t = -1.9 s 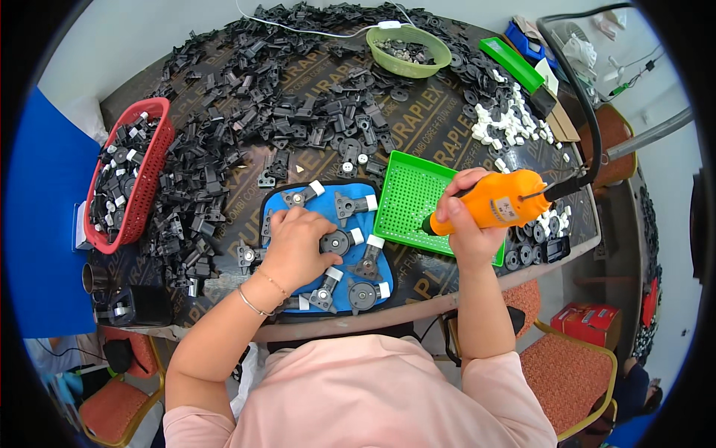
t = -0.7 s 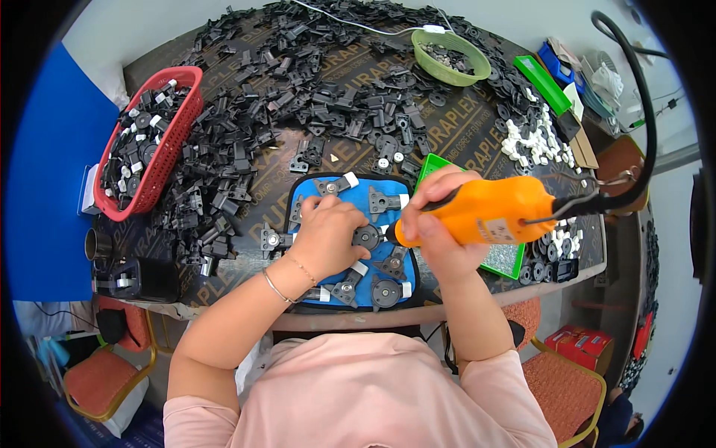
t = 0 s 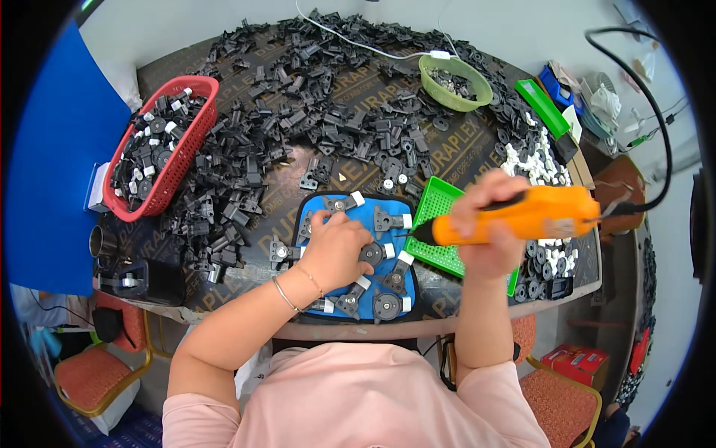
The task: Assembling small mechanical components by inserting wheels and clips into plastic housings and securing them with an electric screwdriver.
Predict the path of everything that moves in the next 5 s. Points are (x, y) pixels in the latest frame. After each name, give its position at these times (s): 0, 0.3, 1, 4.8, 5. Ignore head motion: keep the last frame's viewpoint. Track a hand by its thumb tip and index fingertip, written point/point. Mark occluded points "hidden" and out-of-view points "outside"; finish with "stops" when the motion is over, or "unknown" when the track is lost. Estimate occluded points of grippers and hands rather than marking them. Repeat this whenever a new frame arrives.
orange electric screwdriver: (515, 217) (545, 235) (548, 243) (546, 250) (546, 254)
left hand: (367, 271)/(367, 245) (370, 198)/(371, 184) (362, 182)/(370, 177) unknown
right hand: (495, 230)/(498, 193) (535, 230)/(543, 212) (537, 236)/(545, 221) (539, 245)/(549, 226) (539, 252)/(552, 234)

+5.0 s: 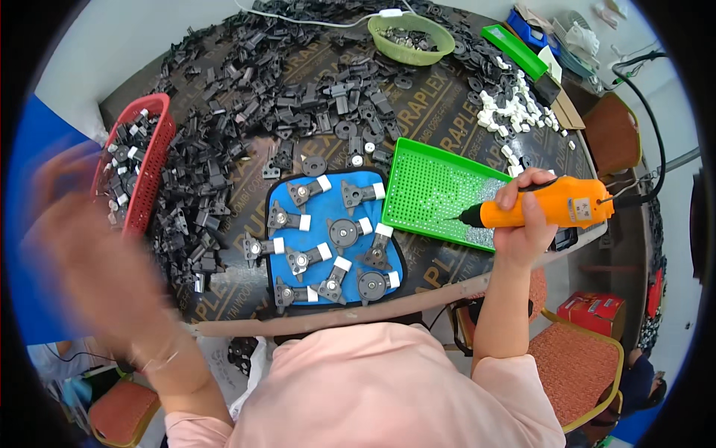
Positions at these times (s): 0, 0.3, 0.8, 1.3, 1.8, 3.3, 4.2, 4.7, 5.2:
orange electric screwdriver: (543, 205) (550, 215) (519, 166) (447, 142) (473, 137) (563, 199) stops
left hand: (212, 169)/(217, 145) (360, 211)/(356, 185) (341, 208)/(344, 189) (342, 215)/(343, 196) (349, 217)/(350, 198) (416, 57)/(400, 58) (400, 63)/(402, 65) (408, 68)/(410, 60) (405, 66)/(413, 58)
right hand: (533, 203)/(545, 181) (536, 208)/(549, 187) (479, 159)/(494, 135) (399, 147)/(415, 127) (424, 138)/(441, 116) (541, 187)/(552, 179) (537, 189)/(548, 179) unknown

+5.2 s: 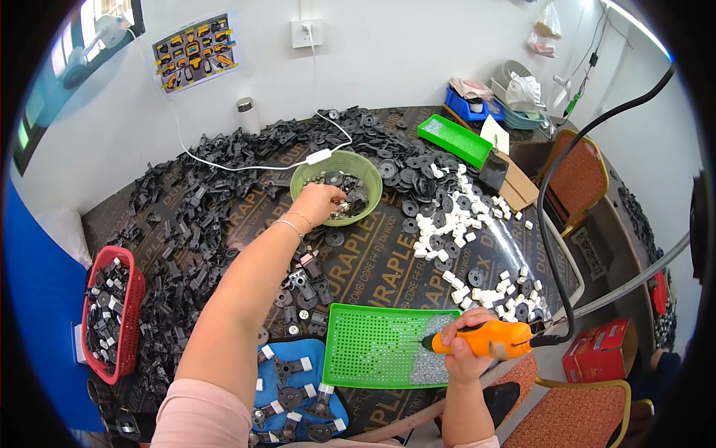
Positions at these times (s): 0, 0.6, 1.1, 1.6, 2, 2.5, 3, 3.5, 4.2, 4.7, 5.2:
orange electric screwdriver: (486, 339) (487, 339) (488, 341) (460, 362) (456, 369) (449, 367) (444, 368) (442, 369) (440, 374) (436, 380) (428, 391)
black plastic disc: hidden hidden hidden (257, 334) (257, 334) (257, 334) (262, 332) (272, 339) (291, 364) hidden hidden
left hand: (336, 208)/(343, 197) (338, 208)/(342, 200) (313, 215)/(314, 206) (288, 373)/(288, 363) (286, 372)/(289, 359) (281, 376)/(288, 367) (258, 338)/(262, 323) (274, 355)/(271, 331) (291, 377)/(288, 357) (318, 382)/(318, 362) (342, 372)/(339, 371)
right hand: (455, 339)/(471, 321) (456, 339)/(471, 321) (462, 341)/(477, 319) (437, 363)/(450, 338) (430, 370)/(445, 344) (423, 367)/(436, 342) (419, 368)/(432, 343) (418, 369)/(432, 341) (413, 375)/(427, 347) (414, 382)/(426, 351) (407, 393)/(417, 361)

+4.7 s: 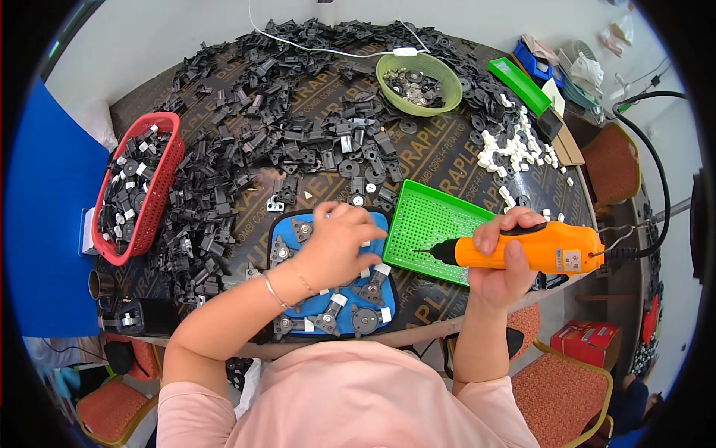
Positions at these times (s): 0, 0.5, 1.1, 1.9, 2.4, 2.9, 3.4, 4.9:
orange electric screwdriver: (530, 249) (530, 253) (527, 258) (430, 208) (409, 207) (485, 191) (515, 216) (506, 228)
left hand: (374, 264)/(381, 238) (401, 257)/(399, 253) (398, 259)/(395, 256) (341, 256)/(344, 231) (343, 254)/(345, 232) (342, 255)/(346, 232) (371, 189)/(365, 178) (312, 226)/(307, 206)
right hand: (512, 246)/(523, 219) (512, 251)/(522, 221) (505, 255)/(516, 224) (369, 214)/(387, 190) (350, 219)/(361, 198) (444, 192)/(460, 164) (483, 208)/(500, 190) (471, 217)/(489, 201)

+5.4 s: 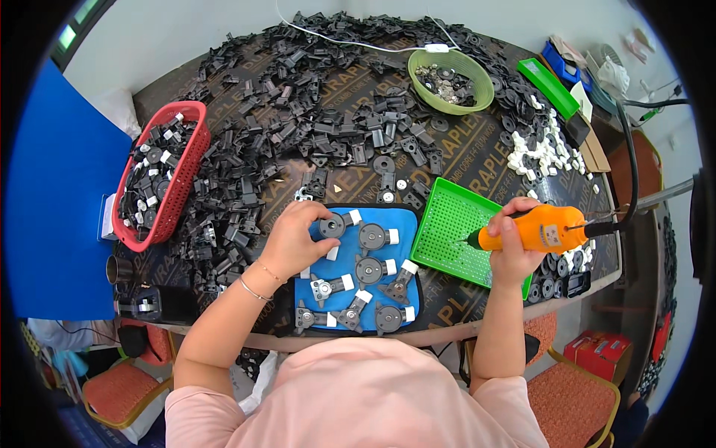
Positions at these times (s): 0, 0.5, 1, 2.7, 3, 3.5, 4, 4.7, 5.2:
orange electric screwdriver: (535, 231) (536, 228) (534, 228) (454, 229) (443, 218) (391, 172) (381, 160) (566, 221) (551, 235)
left hand: (332, 240)/(328, 216) (333, 242)/(327, 208) (334, 243)/(327, 214) (353, 250)/(348, 247) (353, 252)/(346, 230) (343, 242)/(339, 213) (341, 242)/(337, 214) (379, 168)/(391, 159) (372, 161)/(380, 152)
right hand: (503, 218)/(521, 203) (506, 217)/(523, 201) (504, 217)/(522, 202) (405, 233)/(427, 191) (387, 220)/(405, 181) (339, 185)/(351, 162) (333, 183)/(345, 156) (542, 208)/(557, 194) (517, 224)/(533, 208)

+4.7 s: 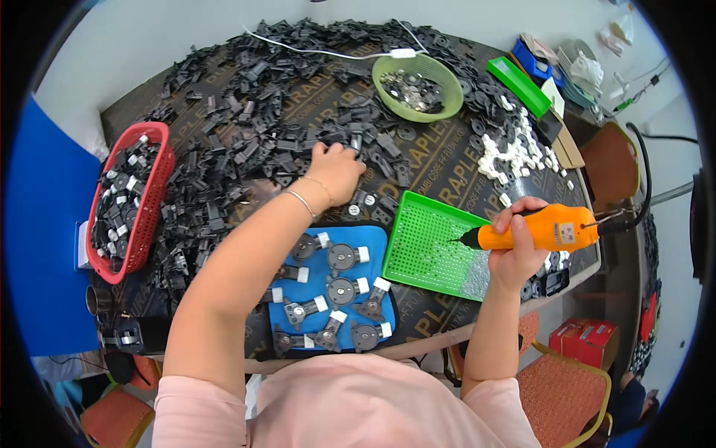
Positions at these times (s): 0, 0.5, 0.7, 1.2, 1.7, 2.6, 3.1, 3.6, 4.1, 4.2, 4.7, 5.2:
orange electric screwdriver: (539, 230) (524, 245) (520, 244) (518, 244) (531, 261) (531, 271) (469, 304) (431, 327) (384, 323) (379, 321) (355, 311) (336, 302)
black plastic disc: hidden hidden hidden hidden hidden hidden (285, 314) (298, 309) (301, 307) stops
left hand: (344, 182)/(357, 171) (337, 175)/(344, 164) (339, 177)/(343, 165) (353, 179)/(345, 164) (358, 181)/(350, 161) (338, 209)/(326, 197) (297, 326)/(289, 305) (309, 323)/(294, 284) (310, 325)/(296, 295) (310, 323)/(297, 297) stops
right hand: (514, 219)/(529, 203) (489, 236)/(504, 219) (483, 236)/(499, 220) (483, 236)/(498, 223) (503, 251)/(519, 235) (508, 262)/(521, 242) (440, 307)/(452, 270) (391, 331)/(406, 293) (332, 328)/(346, 292) unknown

